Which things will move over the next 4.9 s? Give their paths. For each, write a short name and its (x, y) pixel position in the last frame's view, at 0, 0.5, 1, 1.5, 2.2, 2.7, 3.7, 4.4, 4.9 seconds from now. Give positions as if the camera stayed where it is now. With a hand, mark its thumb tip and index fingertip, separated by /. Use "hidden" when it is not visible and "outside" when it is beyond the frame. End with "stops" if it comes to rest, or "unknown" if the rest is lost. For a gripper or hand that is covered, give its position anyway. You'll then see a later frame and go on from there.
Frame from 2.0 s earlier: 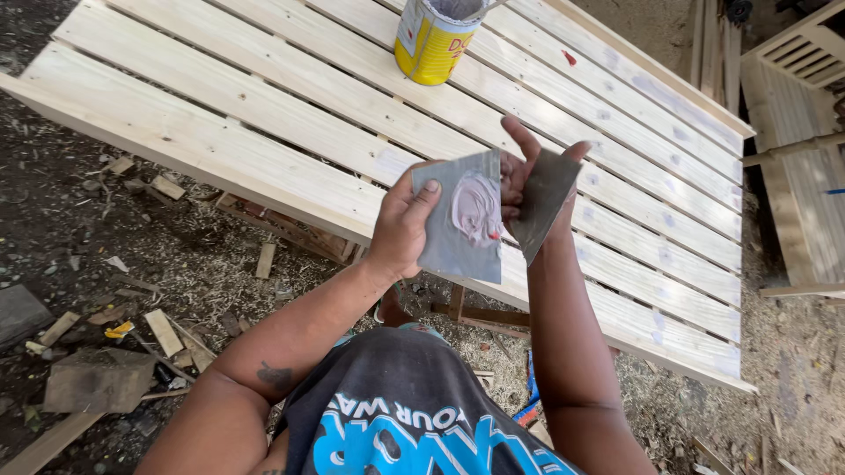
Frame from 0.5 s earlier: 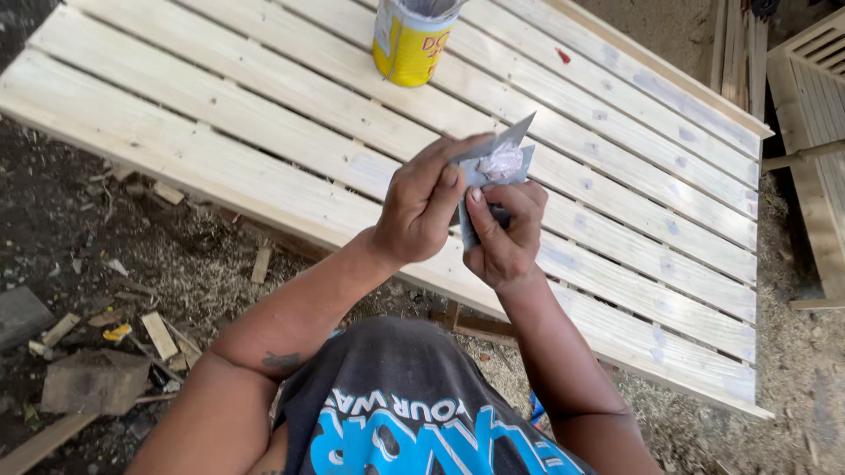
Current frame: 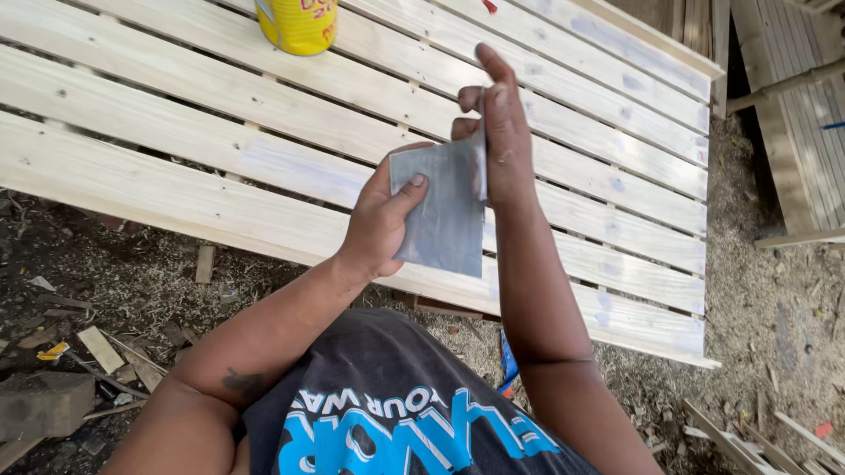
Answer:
large gray metal putty scraper: (440, 207) (453, 203) (403, 140) (394, 124) (411, 76) (379, 163) (365, 162) (332, 157) (301, 114)
small dark metal putty scraper: (483, 142) (514, 196) (492, 197) (416, 217) (410, 165) (478, 136) (454, 151) (388, 173) (395, 157)
left hand: (418, 176)/(429, 152) (449, 177)/(457, 156) (396, 119)/(403, 95) (372, 96)/(386, 74) (387, 122)/(396, 71) (359, 146)/(374, 131) (342, 144)/(360, 124) (312, 137)/(326, 115) (280, 97)/(290, 80)
right hand: (504, 88)/(483, 57) (542, 143)/(514, 129) (536, 150)/(504, 136) (435, 162)/(438, 155) (390, 147)/(411, 148) (521, 66)/(529, 40) (488, 102)/(427, 88) (386, 124)/(410, 108) (381, 149)/(385, 143)

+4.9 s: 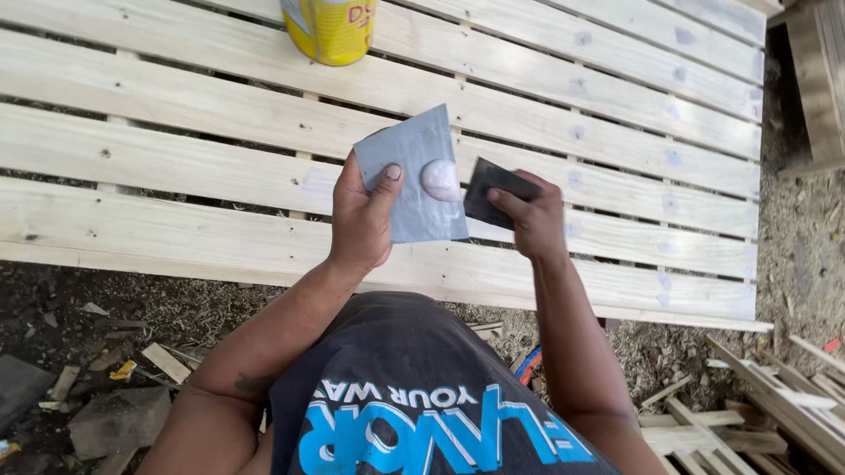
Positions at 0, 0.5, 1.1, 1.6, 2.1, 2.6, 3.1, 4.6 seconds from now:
large gray metal putty scraper: (413, 178) (347, 137) (238, 257) (317, 297) (324, 315) (297, 302) (282, 307) (338, 312)
small dark metal putty scraper: (498, 195) (403, 195) (461, 135) (458, 167) (471, 139) (465, 179) (479, 180) (504, 169)
left hand: (393, 166)/(395, 140) (333, 133)/(331, 107) (220, 259)/(208, 236) (302, 305)/(287, 285) (311, 324)/(295, 301) (279, 307)/(264, 280) (267, 319)/(251, 295) (327, 325)/(310, 303)
right hand: (482, 189)/(484, 181) (409, 203)/(396, 194) (469, 142)/(463, 136) (475, 163)/(464, 163) (493, 147)/(476, 143) (478, 175)/(463, 173) (489, 175)/(476, 176) (527, 163)/(507, 163)

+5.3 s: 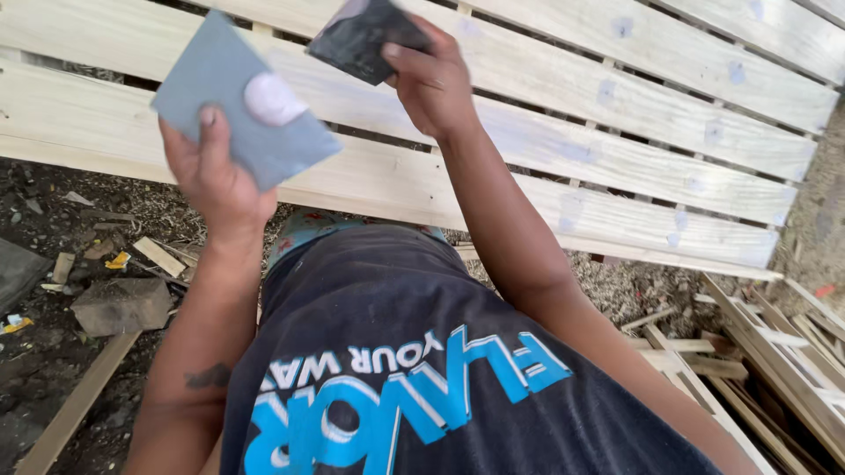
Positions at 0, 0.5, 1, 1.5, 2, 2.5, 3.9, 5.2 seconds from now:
large gray metal putty scraper: (242, 103) (268, 3) (340, 31) (292, 234) (318, 236) hidden (529, 130) hidden
small dark metal putty scraper: (366, 40) (377, 74) (454, 74) (477, 39) (554, 60) (436, 48) (559, 151) (582, 79)
left hand: (207, 111)/(193, 75) outside (294, 6)/(308, 16) (252, 254)/(245, 249) (275, 252)/(286, 253) unknown
right hand: (388, 55)/(375, 27) (411, 112)/(375, 77) (450, 87)/(440, 99) (497, 56)/(484, 68) (567, 80)/(549, 87) (460, 25)/(440, 48) (569, 159)/(555, 141) (582, 89)/(567, 93)

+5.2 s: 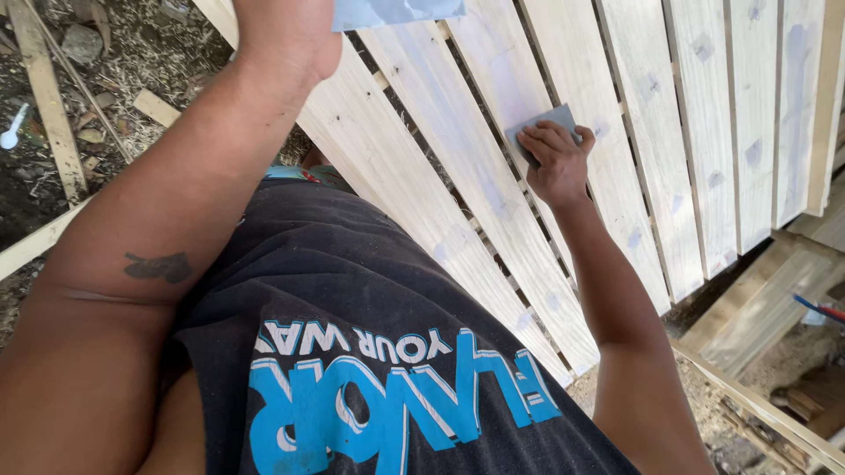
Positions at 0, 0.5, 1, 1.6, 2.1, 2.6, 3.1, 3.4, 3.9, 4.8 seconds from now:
small dark metal putty scraper: (541, 133) (503, 44) (541, 159) (449, 67) (428, 66) (422, 48) (441, 47) (407, 65) (418, 91) (558, 10)
right hand: (535, 143)/(523, 135) (531, 42)/(506, 46) (563, 166)/(538, 152) (465, 118)/(448, 57) (453, 79)/(425, 45) (414, 80)/(426, 41) (443, 74)/(447, 46) (410, 88)/(414, 53) (431, 98)/(409, 85) (520, 65)/outside

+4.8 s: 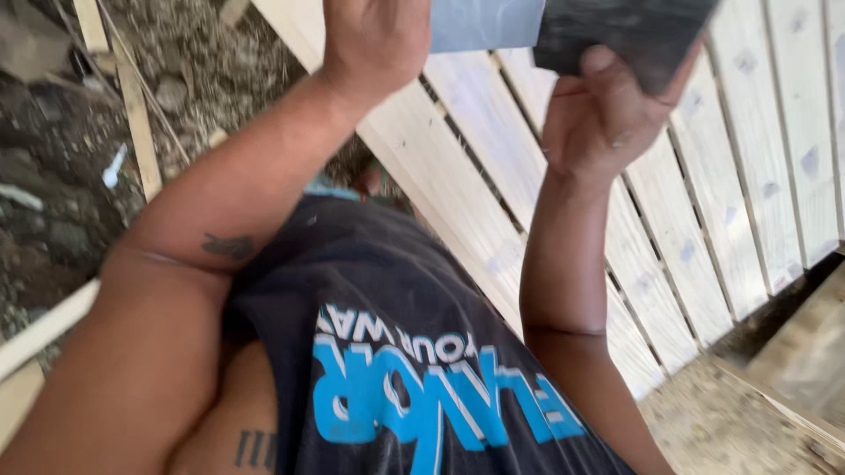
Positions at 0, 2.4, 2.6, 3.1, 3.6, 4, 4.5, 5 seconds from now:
large gray metal putty scraper: hidden (269, 109) (279, 126) (322, 49) outside (274, 16) outside (409, 191)
small dark metal putty scraper: (621, 33) (462, 150) (435, 124) (433, 116) (367, 23) (418, 74) (354, 170) (384, 285)
right hand: (586, 80)/(644, 20) (452, 170)/(430, 164) (434, 155)/(409, 148) (423, 144)/(437, 88) (353, 73)/outside (463, 43)/outside (357, 153)/(389, 152) (360, 289)/(375, 266)

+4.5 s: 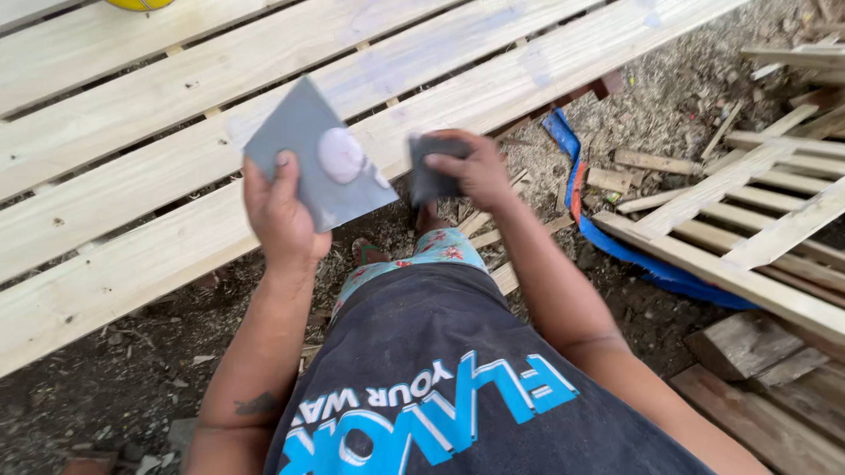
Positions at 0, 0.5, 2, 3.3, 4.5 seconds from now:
large gray metal putty scraper: (317, 156) (464, 114) (504, 68) (581, 70) outside
small dark metal putty scraper: (436, 168) (533, 148) (519, 116) (570, 128) (657, 51)
left hand: (291, 151)/(286, 124) (447, 100)/(450, 82) (509, 42)/(505, 30) (568, 65)/(572, 52) outside
right hand: (424, 160)/(427, 138) (532, 169)/(516, 151) (511, 124)/(522, 113) (552, 147)/(561, 125) (653, 58)/(660, 46)

